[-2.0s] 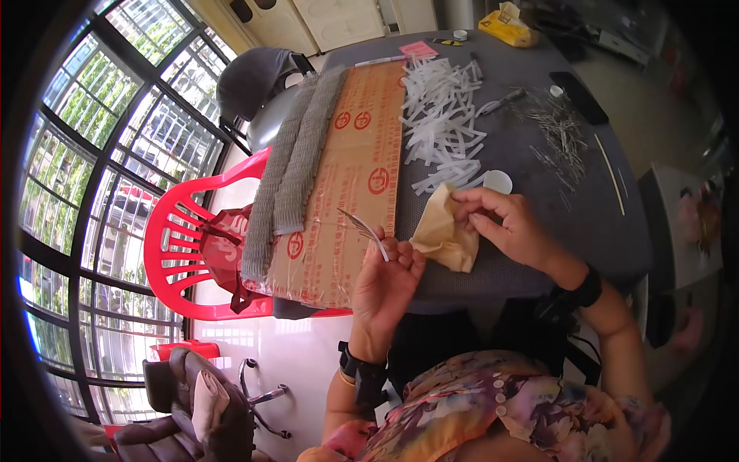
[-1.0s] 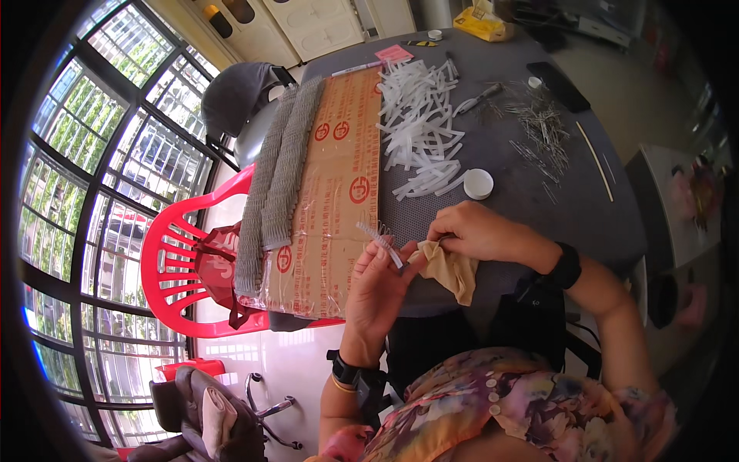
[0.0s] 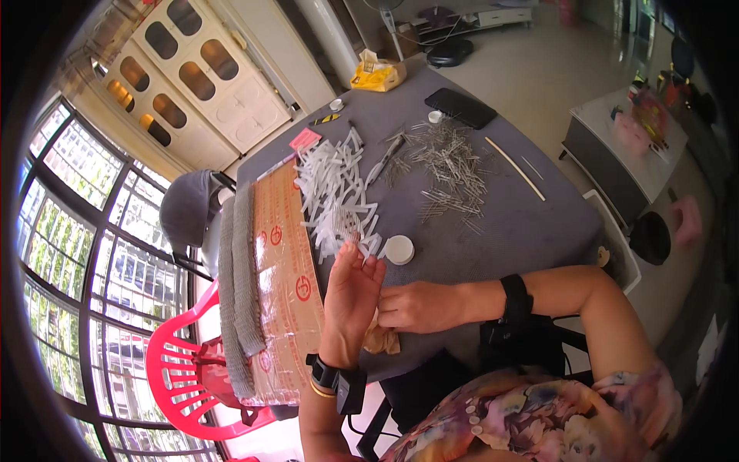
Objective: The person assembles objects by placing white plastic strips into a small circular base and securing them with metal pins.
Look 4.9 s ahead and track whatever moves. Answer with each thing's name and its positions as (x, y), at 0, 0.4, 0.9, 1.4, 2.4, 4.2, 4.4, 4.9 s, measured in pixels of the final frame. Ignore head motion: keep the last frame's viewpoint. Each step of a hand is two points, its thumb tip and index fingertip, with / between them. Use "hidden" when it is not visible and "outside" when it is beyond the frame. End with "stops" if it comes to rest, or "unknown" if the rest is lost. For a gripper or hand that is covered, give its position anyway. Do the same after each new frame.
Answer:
white plastic strip with a row of metal pins: (353, 231) (348, 237) (350, 241) (354, 233) (362, 236) (371, 236) (362, 231) (356, 245)
thin metal pin: hidden hidden hidden (422, 198) (396, 234) hidden hidden hidden
left hand: (347, 246)/(352, 240) (346, 248)/(353, 238) (348, 252)/(352, 244) (354, 251)/(351, 243) (367, 253)/(361, 244) (376, 255)/(370, 251) (366, 252)/(360, 247) (364, 258)/(355, 254)
right hand: (394, 327)/(392, 319) (417, 231)/(424, 228) (440, 204)/(438, 201) (430, 201)/(434, 198) (402, 230)/(405, 227) (403, 217)/(403, 208) (447, 207)/(449, 197) (437, 196)/(444, 190)

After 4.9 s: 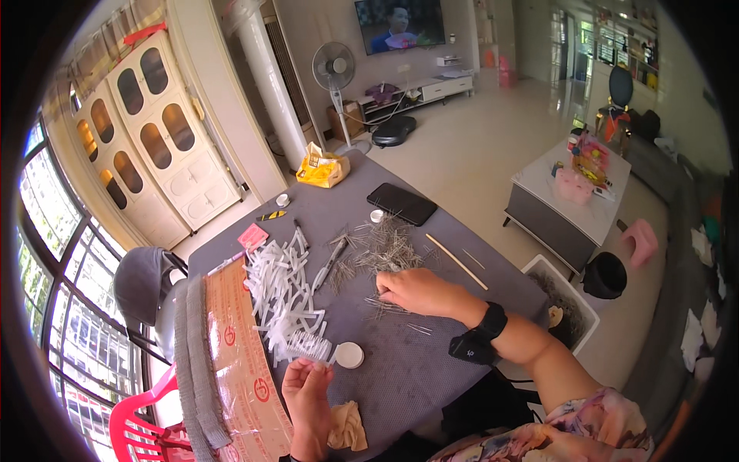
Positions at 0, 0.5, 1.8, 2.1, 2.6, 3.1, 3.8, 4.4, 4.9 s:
white plastic strip with a row of metal pins: (309, 350) (310, 349) (311, 348) (312, 346) (310, 346) (312, 345) (322, 344) (331, 351) (321, 340)
thin metal pin: hidden hidden (362, 321) (348, 327) (348, 349) (347, 347) (342, 350) (346, 355) hidden
left hand: (318, 362)/(309, 358) (319, 363)/(310, 359) (320, 360)/(314, 355) (322, 360)/(316, 355) (319, 359)/(316, 354) (320, 359)/(315, 354) (330, 359)/(323, 354) (334, 363)/(326, 361) (329, 357)/(321, 355)
right hand: (384, 298)/(390, 291) (373, 313)/(377, 308) (366, 321)/(367, 319) (352, 326)/(349, 322) (352, 345)/(355, 338) (351, 344)/(354, 337) (350, 346)/(352, 341) (353, 351)/(351, 345) (375, 320)/(375, 307)

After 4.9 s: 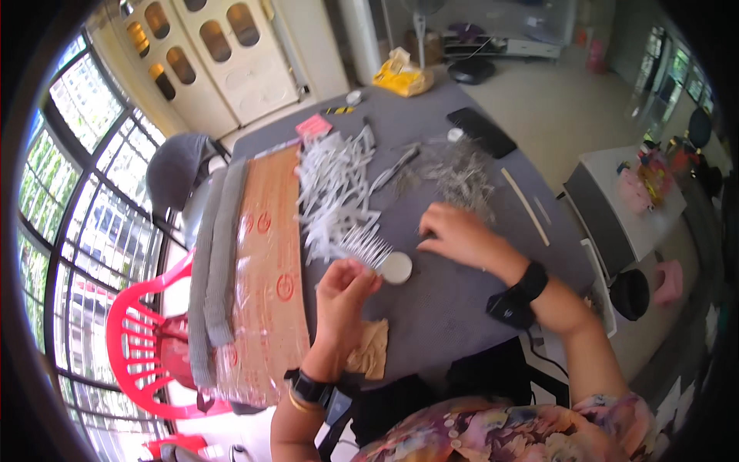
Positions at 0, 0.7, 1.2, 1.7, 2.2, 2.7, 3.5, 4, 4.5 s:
white plastic strip with a row of metal pins: (366, 248) (350, 258) (358, 247) (360, 252) (363, 251) (365, 252) (355, 253) (363, 251) (368, 253)
thin metal pin: hidden hidden (408, 234) (391, 270) (389, 266) (386, 265) (394, 272) (390, 260) (389, 266)
right hand: (425, 242)/(429, 228) (416, 242)/(417, 238) (415, 234)/(413, 229) (399, 264)/(404, 257) (400, 261)/(403, 259) (399, 263)/(402, 260) (408, 267)/(408, 268) (405, 254)/(408, 250) (399, 263)/(405, 259)

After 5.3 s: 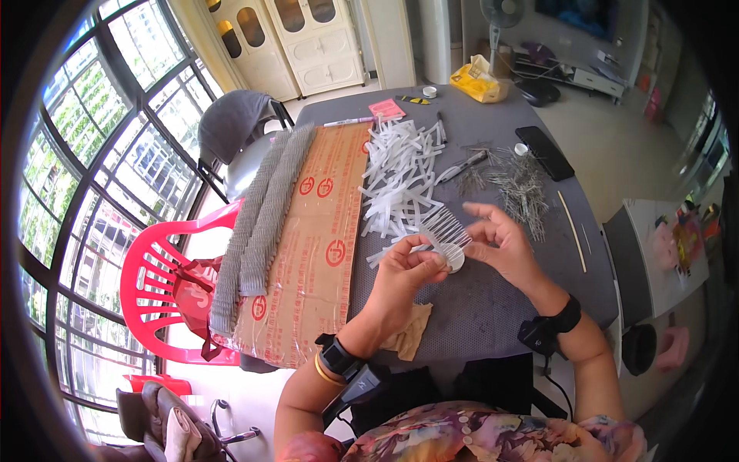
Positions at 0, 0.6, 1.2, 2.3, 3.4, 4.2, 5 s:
beige cloth: (410, 331) (410, 331) (410, 331) (411, 328) (446, 342) (423, 345) (423, 345)
white plastic strip with a row of metal pins: (445, 233) (463, 253) (470, 258) (462, 274) (458, 282) (454, 280) (341, 292)
left hand: (436, 254)/(433, 243) (446, 255)/(459, 251) (456, 262)/(467, 264) (409, 307)/(410, 302) (438, 320)/(452, 305) (434, 306)/(448, 292) (332, 288)/(316, 263)
right hand: (464, 243)/(462, 221) (490, 274)/(459, 203) (524, 285)/(478, 189) (482, 225)/(437, 255) (472, 237)/(433, 263) (475, 225)/(424, 259) (523, 222)/(477, 205)

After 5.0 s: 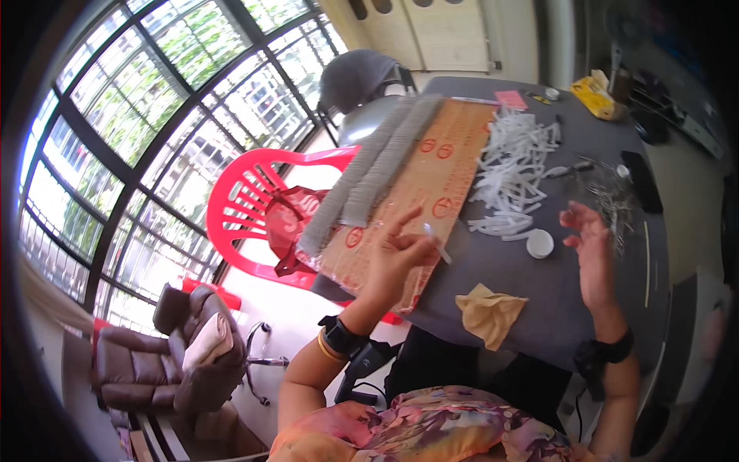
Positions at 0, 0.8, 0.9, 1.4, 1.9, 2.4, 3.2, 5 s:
white plastic strip with a row of metal pins: (434, 243) (337, 233) (337, 233) (342, 227) hidden hidden hidden hidden
left hand: (429, 236)/(419, 211) (340, 223)/(333, 215) (337, 224)/(330, 214) (337, 226)/(329, 215) (465, 200)/(471, 186) (490, 221)/(496, 212) (483, 204)/(484, 194) (505, 217)/(511, 203)
right hand: (608, 224)/(573, 199) (552, 245)/(545, 237) (551, 246)/(543, 236) (549, 250)/(546, 235) (630, 190)/(629, 196) (601, 221)/(607, 199) (633, 245)/(641, 243) (563, 130)/(559, 129)

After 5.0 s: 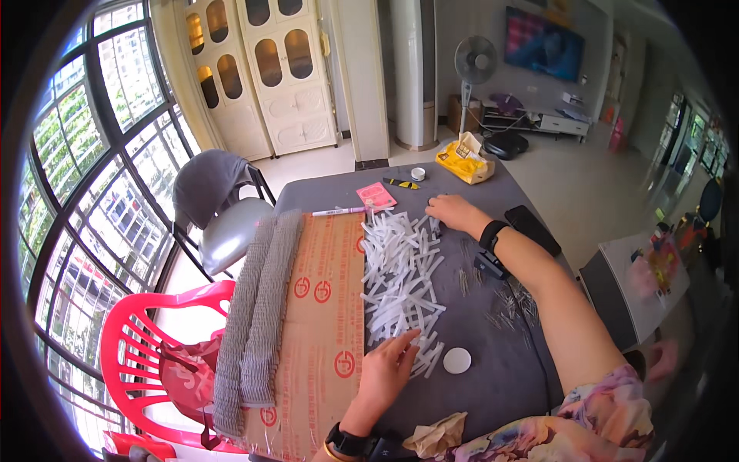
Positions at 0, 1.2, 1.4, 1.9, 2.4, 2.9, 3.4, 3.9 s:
black-capped marker: (434, 219) (463, 186) (480, 192) stops
white plastic strip: hidden hidden hidden hidden hidden (393, 345) (412, 341) (426, 341)
left hand: (415, 346)/(416, 329) (408, 349)/(410, 332) (407, 348)/(408, 331) (402, 337)/(406, 321) (395, 344)/(390, 340) (386, 350)/(393, 344) (412, 347)/(408, 318) (427, 349)/(422, 321)
right hand: (440, 211)/(436, 211) (477, 193)/(476, 183) (482, 186)/(482, 172) (528, 256)/(528, 240) (508, 308)/(507, 301) (486, 332)/(484, 327) (477, 340)/(473, 330) (476, 339)/(473, 329)

